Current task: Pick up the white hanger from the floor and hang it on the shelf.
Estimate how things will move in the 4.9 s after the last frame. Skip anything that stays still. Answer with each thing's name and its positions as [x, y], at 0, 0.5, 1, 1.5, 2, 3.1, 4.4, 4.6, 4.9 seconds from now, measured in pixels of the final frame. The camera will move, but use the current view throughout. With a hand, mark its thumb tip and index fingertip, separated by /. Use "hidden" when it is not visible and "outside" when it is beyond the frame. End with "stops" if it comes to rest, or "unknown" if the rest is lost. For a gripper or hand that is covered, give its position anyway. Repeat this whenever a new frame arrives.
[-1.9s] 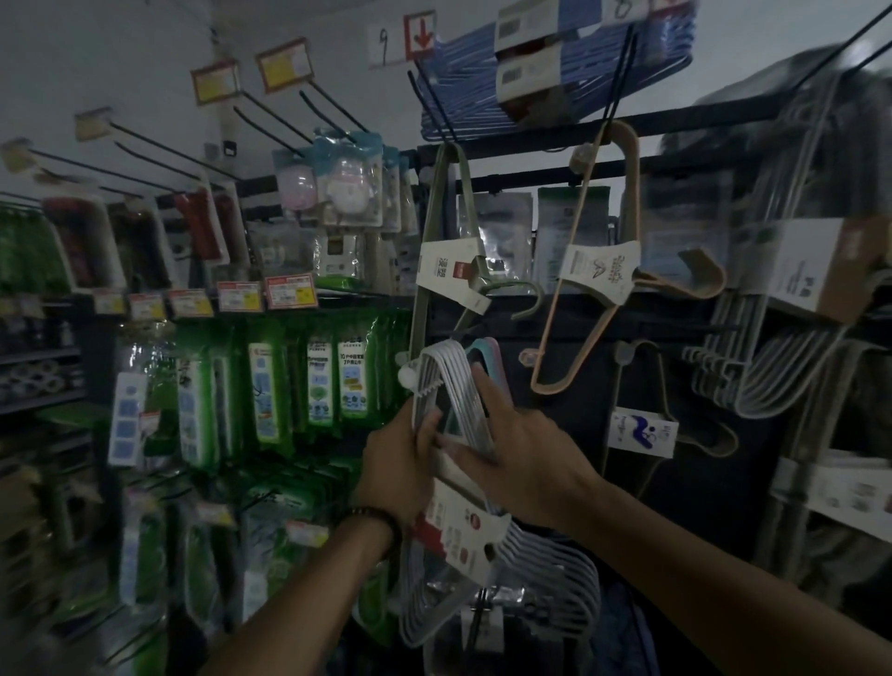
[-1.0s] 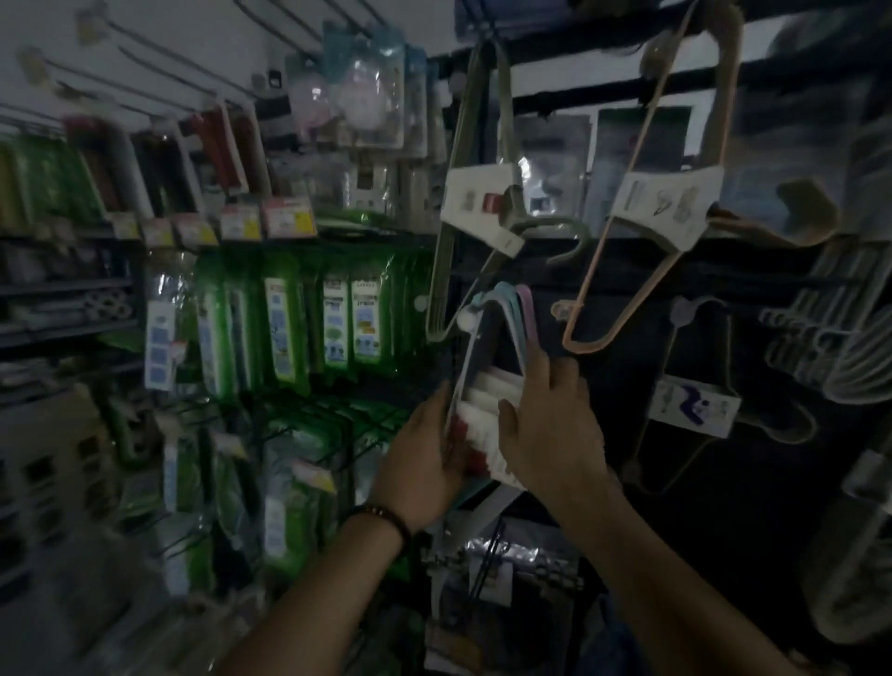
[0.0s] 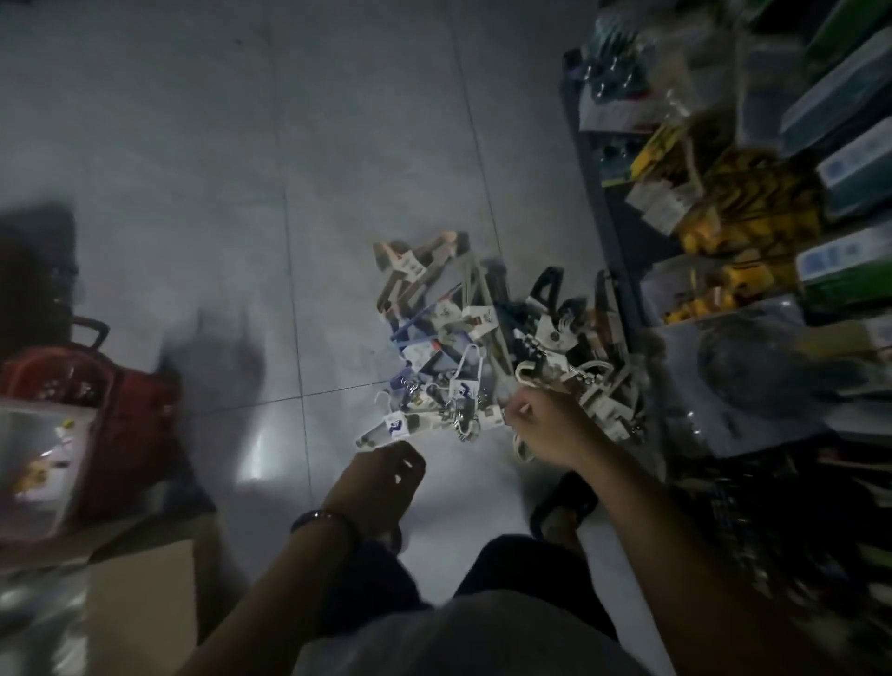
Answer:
white hanger pack with blue logo: [464, 390] [464, 390] [464, 390] [440, 404] [410, 419] [390, 458] [864, 203] outside hidden
white hanger pack with blue logo: [394, 425] [394, 425] [394, 425] [394, 425] [394, 425] [386, 446] [853, 205] outside hidden
metal clip hanger pack: hidden [471, 396] [489, 413] [491, 387] [490, 396] [490, 396] hidden hidden hidden
left hand: [415, 466]/[420, 474] [403, 421]/[405, 420] [435, 388]/[432, 381] [404, 396]/[410, 394] [389, 393]/[394, 379] [378, 444]/[379, 428] [887, 167]/[819, 155] outside unknown
right hand: [504, 411]/[505, 419] [459, 417]/[463, 412] [476, 427]/[478, 421] [483, 394]/[496, 380] [406, 413]/[418, 399] [389, 451]/[401, 426] outside unknown

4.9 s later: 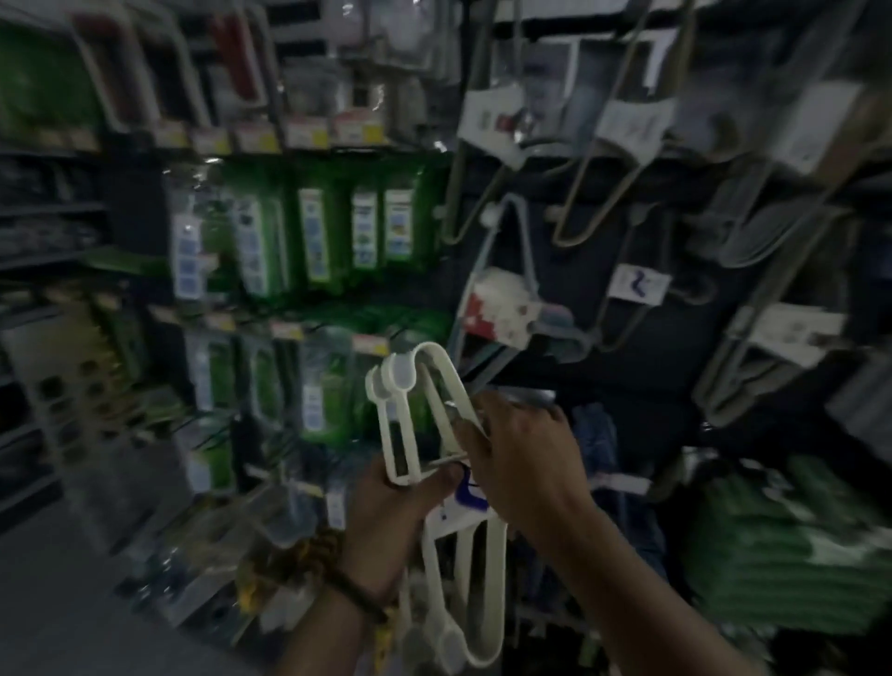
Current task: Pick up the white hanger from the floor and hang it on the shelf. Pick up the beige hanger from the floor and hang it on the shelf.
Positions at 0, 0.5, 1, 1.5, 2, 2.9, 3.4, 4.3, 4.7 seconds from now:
white hanger pack with blue logo: [463, 495] [661, 392] [692, 313] [650, 289] [672, 277] [663, 267] hidden hidden hidden
white hanger pack with blue logo: [446, 509] [584, 400] [603, 346] [616, 344] [618, 331] [663, 296] [647, 284] hidden hidden
left hand: [457, 470]/[446, 464] [575, 331]/[575, 336] [636, 274]/[652, 278] [627, 271]/[636, 277] [618, 261]/[622, 277] [655, 335]/[666, 273] [641, 328]/[640, 274] unknown
right hand: [460, 419]/[474, 421] [688, 309]/[697, 327] [727, 251]/[738, 256] [674, 266]/[685, 248] [703, 231]/[695, 233] [688, 262]/[692, 250] [659, 313]/[673, 265] outside outside

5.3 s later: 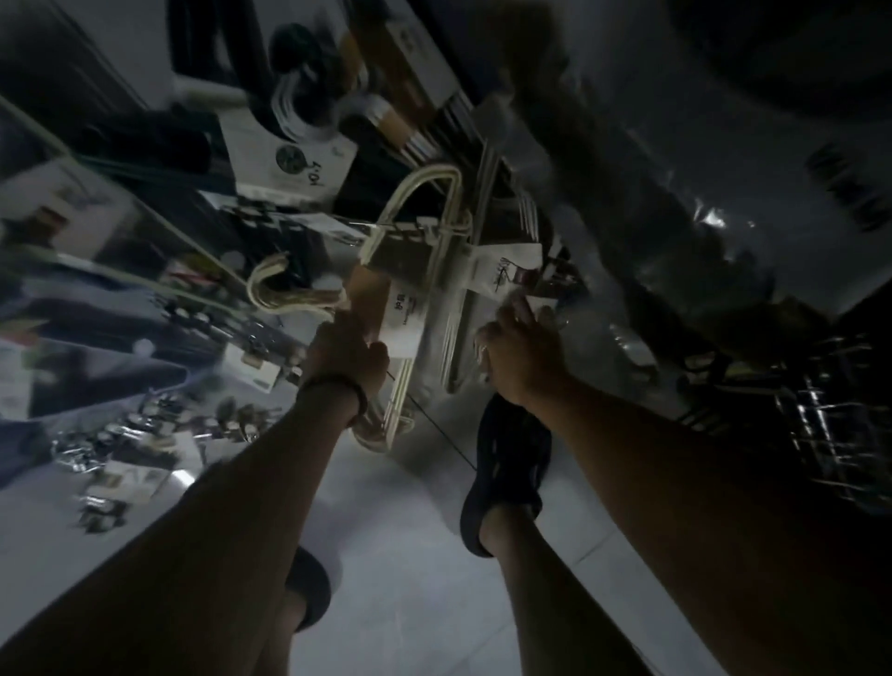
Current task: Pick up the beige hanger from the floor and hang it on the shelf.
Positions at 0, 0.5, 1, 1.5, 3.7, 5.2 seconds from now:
beige hanger bundle with white label: [502, 272] [502, 274] [472, 444] [506, 473] [414, 462] hidden
cream hanger bundle with brown-white label: [390, 309] [390, 309] [390, 309] [390, 309] [377, 406] outside
metal clip hanger pack: [541, 304] [541, 304] [412, 488] [403, 458] [506, 465] [506, 465]
left hand: [373, 344]/[361, 331] [373, 363]/[377, 363] [429, 424]/[423, 432] [422, 476]/[367, 411] [389, 479]/[376, 464] unknown
right hand: [493, 363]/[495, 340] [440, 312]/[448, 336] [473, 488]/[480, 499] [517, 527]/[513, 505] [468, 497]/[441, 524] unknown

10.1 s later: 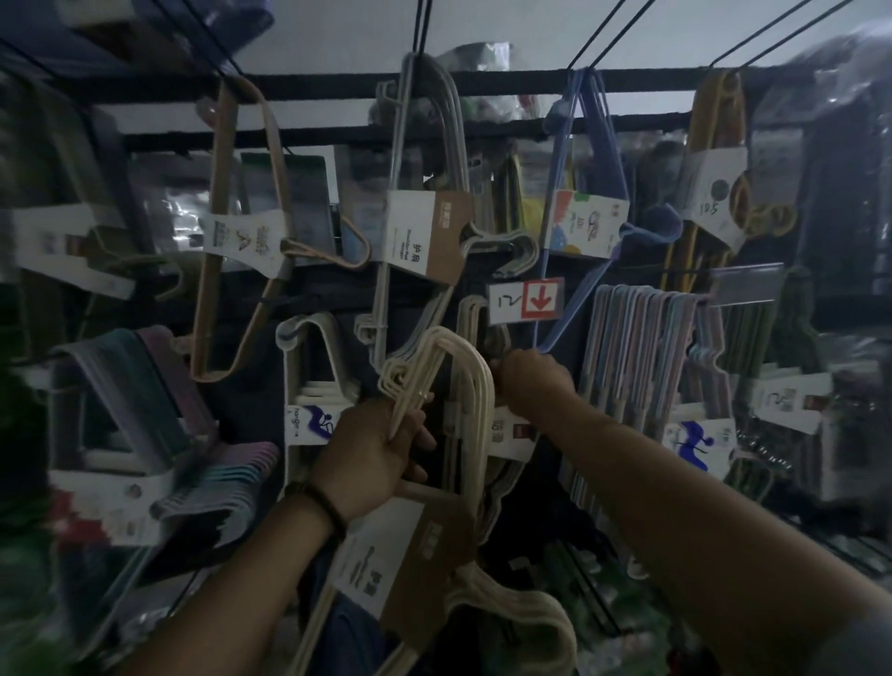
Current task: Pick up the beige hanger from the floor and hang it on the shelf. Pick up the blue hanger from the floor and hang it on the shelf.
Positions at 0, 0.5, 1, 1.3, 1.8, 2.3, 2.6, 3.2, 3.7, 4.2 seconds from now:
beige hanger bundle with white label: [511, 432] [491, 385] [491, 385] [491, 385] [491, 385] [491, 385] [491, 385] [491, 385] hidden hidden
cream hanger bundle with brown-white label: [401, 555] [350, 495] [427, 214] [420, 145] [436, 179] [433, 213] [434, 209] [220, 226] hidden hidden
left hand: [416, 409]/[431, 413] [363, 320]/[361, 366] [404, 76]/[391, 112] [377, 54]/outside [398, 88]/[391, 18] [418, 230]/[403, 143] [423, 230]/[403, 149] outside unknown
right hand: [503, 371]/[510, 375] [393, 336]/[429, 356] [468, 47]/[487, 54] outside [472, 22]/[484, 41] [460, 123]/[462, 129] [439, 97]/[471, 137] outside/[77, 565] unknown

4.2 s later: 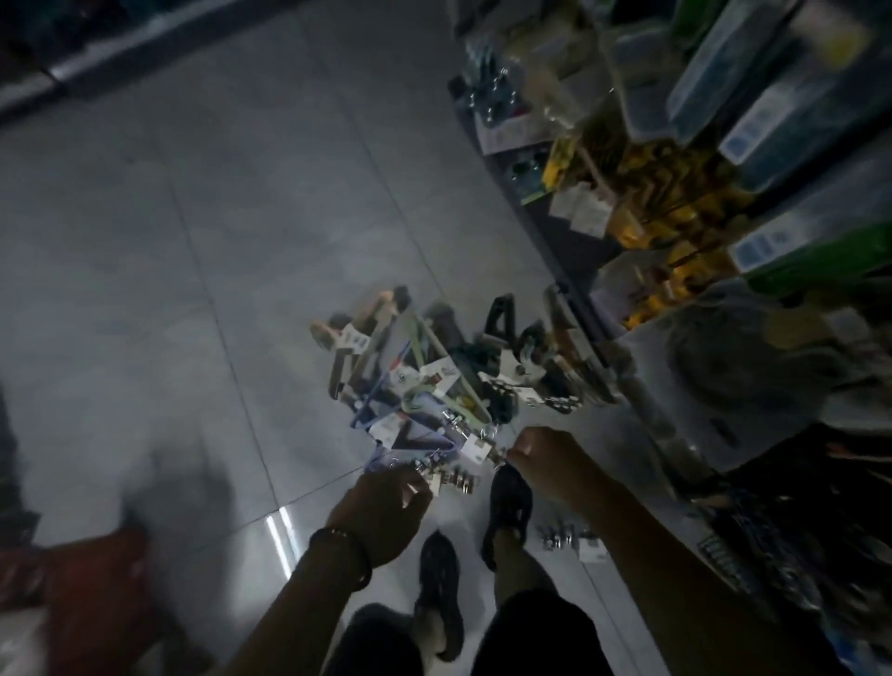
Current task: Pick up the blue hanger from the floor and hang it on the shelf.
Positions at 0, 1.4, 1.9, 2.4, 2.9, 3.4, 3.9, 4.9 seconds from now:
green hanger bundle: [440, 376] [411, 384] [394, 412] [397, 406] [391, 395] [518, 301] hidden hidden
blue hanger bundle with colourful label: [389, 429] [394, 421] [381, 427] [386, 424] [371, 406] [440, 304] hidden hidden
left hand: [426, 487]/[429, 489] [393, 455]/[389, 453] [375, 412]/[386, 417] [398, 416]/[398, 415] [394, 418]/[385, 408] [507, 303]/[477, 261] unknown
right hand: [505, 452]/[518, 462] [419, 403]/[429, 404] [407, 428]/[408, 436] [409, 432]/[414, 433] [421, 405]/[427, 419] [551, 149]/[570, 181] unknown

